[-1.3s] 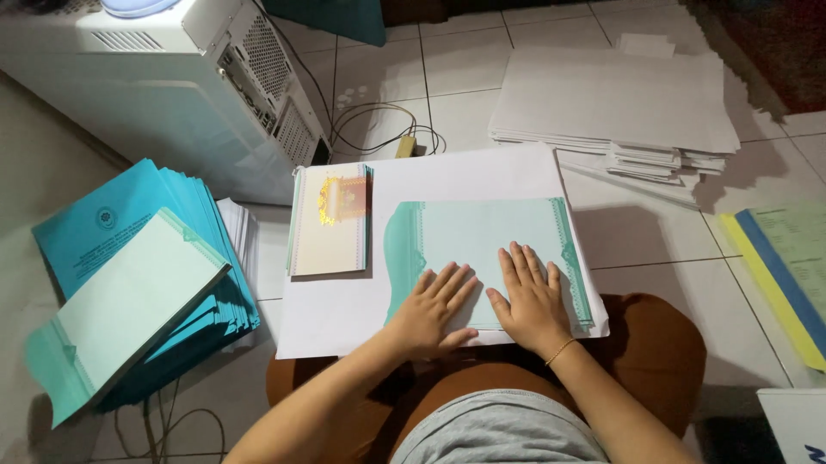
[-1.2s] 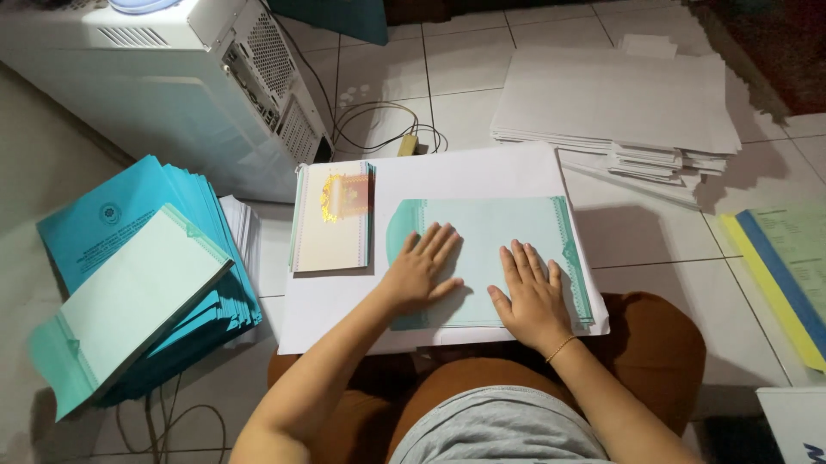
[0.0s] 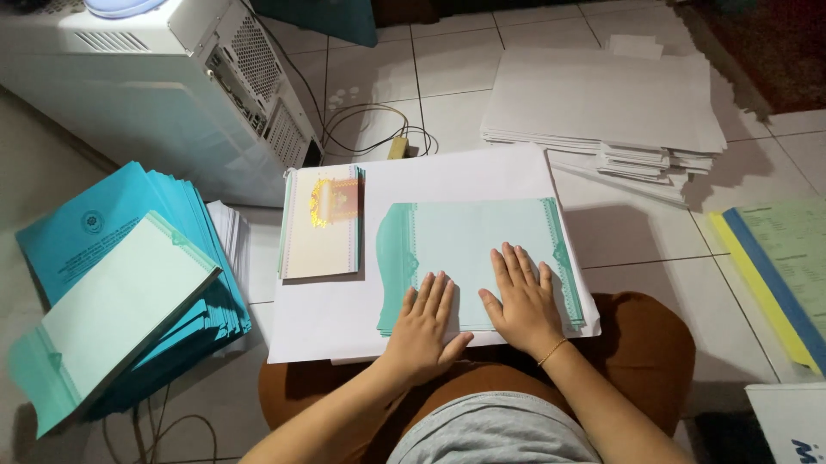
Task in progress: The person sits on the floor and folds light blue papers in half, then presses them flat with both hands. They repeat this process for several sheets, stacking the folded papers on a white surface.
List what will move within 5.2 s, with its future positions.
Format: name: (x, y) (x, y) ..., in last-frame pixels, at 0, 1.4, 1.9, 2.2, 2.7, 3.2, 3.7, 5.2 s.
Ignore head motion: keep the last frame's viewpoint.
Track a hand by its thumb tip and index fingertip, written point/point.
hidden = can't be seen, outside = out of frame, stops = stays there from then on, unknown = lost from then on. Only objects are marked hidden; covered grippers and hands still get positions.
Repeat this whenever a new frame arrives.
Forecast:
left hand: (470, 335)/(453, 283) (466, 324)/(431, 279) (471, 308)/(433, 265) (465, 277)/(429, 239) (457, 288)/(416, 255) stops
right hand: (482, 291)/(493, 251) (482, 292)/(493, 253) (480, 293)/(493, 254) (480, 291)/(493, 254) (480, 293)/(492, 256) (456, 230)/(471, 202) (454, 266)/(468, 233) (525, 289)/(546, 259)

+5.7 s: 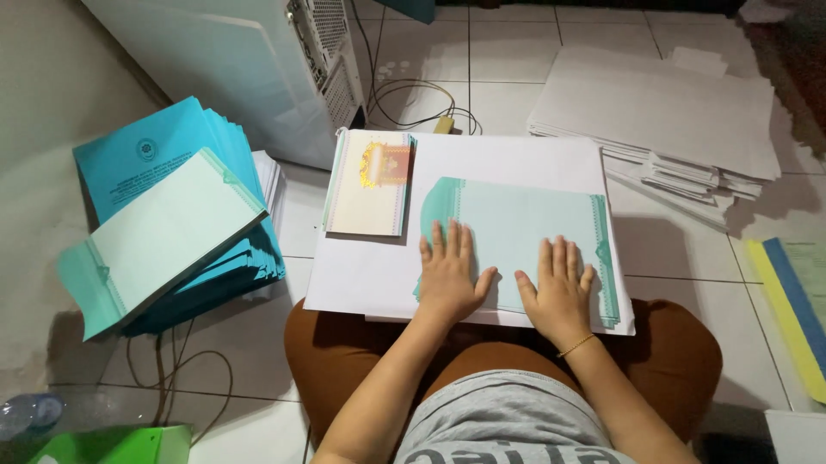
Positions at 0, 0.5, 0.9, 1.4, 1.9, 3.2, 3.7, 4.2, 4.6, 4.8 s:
cream and light blue paper card with teal border: (368, 183) (368, 183) (369, 183) (419, 197) (482, 211) (524, 249) stops
left hand: (495, 268)/(466, 229) (466, 253)/(441, 221) (369, 263)/(349, 252) (415, 255)/(420, 245) (486, 271)/(480, 253) (433, 267)/(432, 235) (490, 255)/(455, 229) (490, 250)/(461, 217) stops
right hand: (517, 272)/(544, 242) (490, 274)/(512, 234) (378, 247)/(368, 215) (454, 239)/(455, 208) (512, 286)/(532, 250) (587, 292)/(611, 275) (583, 293)/(613, 255) (504, 213)/(523, 189) (510, 298)/(522, 262) (500, 230)/(516, 202)

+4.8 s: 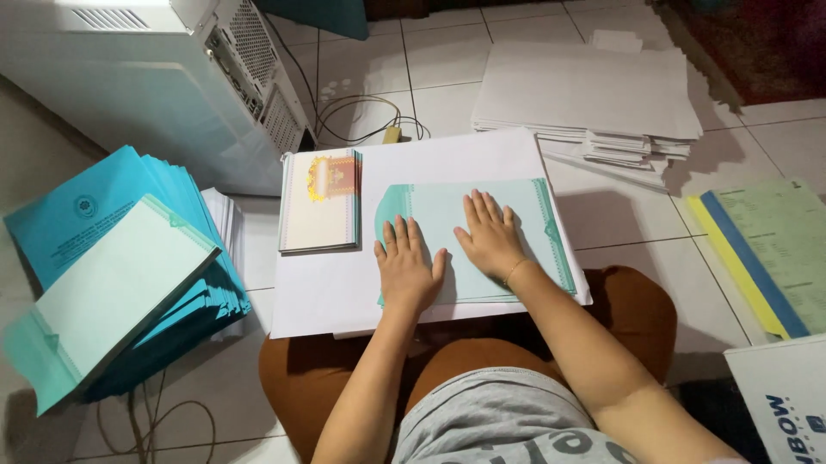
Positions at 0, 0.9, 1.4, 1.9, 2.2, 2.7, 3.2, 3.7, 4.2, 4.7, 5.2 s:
right hand: (455, 228)/(466, 199) (450, 217)/(464, 188) (538, 286)/(549, 253) (458, 208)/(470, 181) (462, 282)/(470, 246) (454, 220)/(466, 192) (453, 232)/(466, 201) (456, 275)/(468, 238) (459, 265)/(470, 231) (515, 285)/(532, 254) (458, 219)/(472, 191)

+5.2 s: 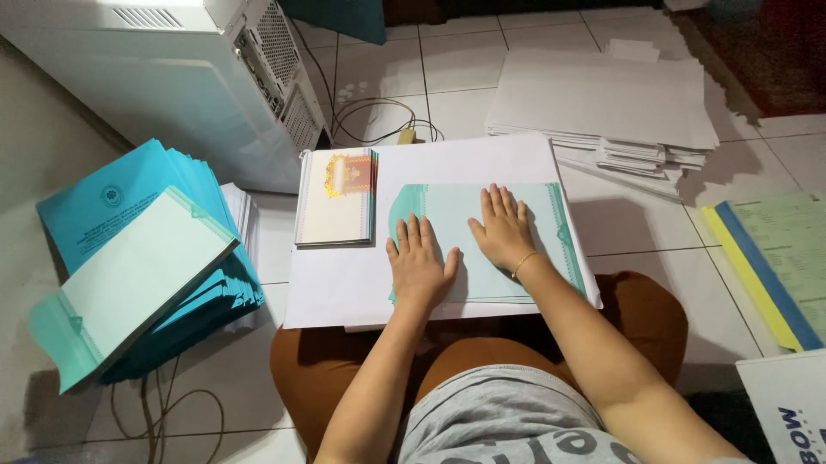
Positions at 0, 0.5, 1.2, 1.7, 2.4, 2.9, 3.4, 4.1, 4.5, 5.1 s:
left hand: (458, 247)/(424, 220) (457, 248)/(424, 221) (457, 248)/(424, 221) (456, 248)/(423, 220) (457, 248)/(420, 222) (449, 201)/(412, 176) (450, 266)/(445, 220) (447, 224)/(428, 188) (484, 293)/(482, 246) (491, 293)/(474, 249)
right hand: (469, 219)/(483, 193) (467, 237)/(480, 208) (462, 227)/(476, 199) (495, 289)/(505, 255) (487, 274)/(498, 238) stops

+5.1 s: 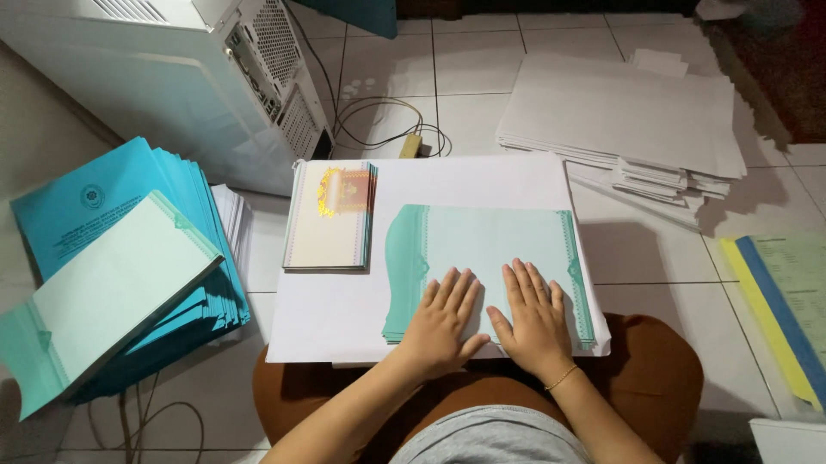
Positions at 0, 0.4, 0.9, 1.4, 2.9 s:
left hand: (493, 337)/(477, 284) (438, 249)/(409, 217) (446, 297)/(414, 259) stops
right hand: (487, 309)/(504, 270) (488, 309)/(503, 269) (488, 310)/(504, 271) (460, 261)/(485, 227) (491, 314)/(511, 275)

